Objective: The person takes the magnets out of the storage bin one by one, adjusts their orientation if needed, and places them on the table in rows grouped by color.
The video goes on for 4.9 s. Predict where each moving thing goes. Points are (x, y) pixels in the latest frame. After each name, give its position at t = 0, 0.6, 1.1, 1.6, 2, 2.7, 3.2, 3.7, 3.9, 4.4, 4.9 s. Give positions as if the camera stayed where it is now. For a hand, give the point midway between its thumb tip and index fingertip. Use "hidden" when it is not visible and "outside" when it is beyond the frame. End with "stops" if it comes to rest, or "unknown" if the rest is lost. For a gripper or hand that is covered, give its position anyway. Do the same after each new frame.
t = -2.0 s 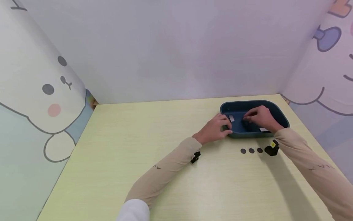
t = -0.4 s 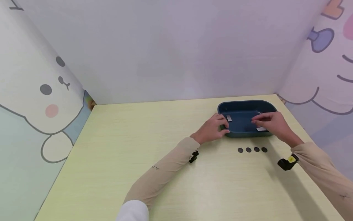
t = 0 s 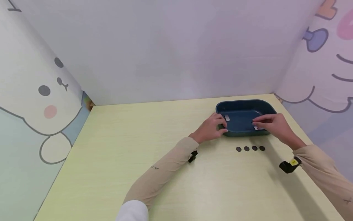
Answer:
round black magnet: (253, 123) (258, 126) (260, 130) (263, 134) (266, 136) (269, 140) (270, 143) (269, 145) stops
right hand: (257, 123) (262, 126) (264, 131) (268, 136) (271, 140) (273, 143) (274, 146) stops

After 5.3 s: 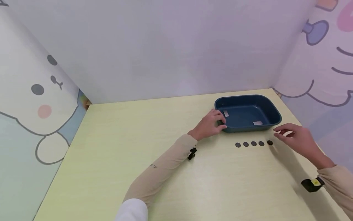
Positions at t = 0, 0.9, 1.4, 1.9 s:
right hand: (278, 134) (272, 120) (267, 118) unknown

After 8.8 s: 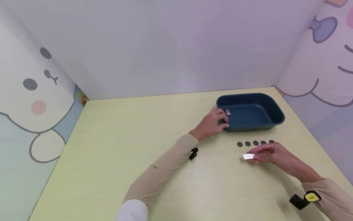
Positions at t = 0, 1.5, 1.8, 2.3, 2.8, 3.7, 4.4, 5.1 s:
right hand: (255, 157) (254, 158) (253, 159) (252, 159) (254, 152) (259, 122) (245, 113) (238, 111)

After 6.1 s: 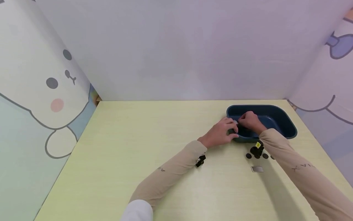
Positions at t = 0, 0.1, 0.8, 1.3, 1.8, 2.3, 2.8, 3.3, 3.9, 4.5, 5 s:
rectangular silver magnet: (236, 122) (236, 122) (238, 123) (242, 122) (242, 122) (247, 122) (254, 123) (260, 127) (265, 133) (272, 141) (275, 148)
right hand: (241, 122) (241, 122) (241, 123) (244, 121) (248, 120) (254, 119) (261, 121) (268, 126) (273, 132) (280, 139) (284, 146)

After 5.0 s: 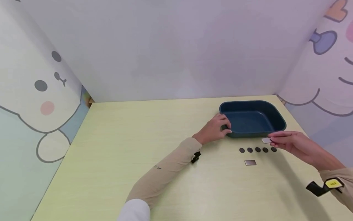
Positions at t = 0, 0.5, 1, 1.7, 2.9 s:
rectangular silver magnet: (267, 141) (270, 148) (271, 154) (270, 158) (270, 160)
right hand: (276, 139) (278, 147) (280, 153) (278, 157) (276, 160)

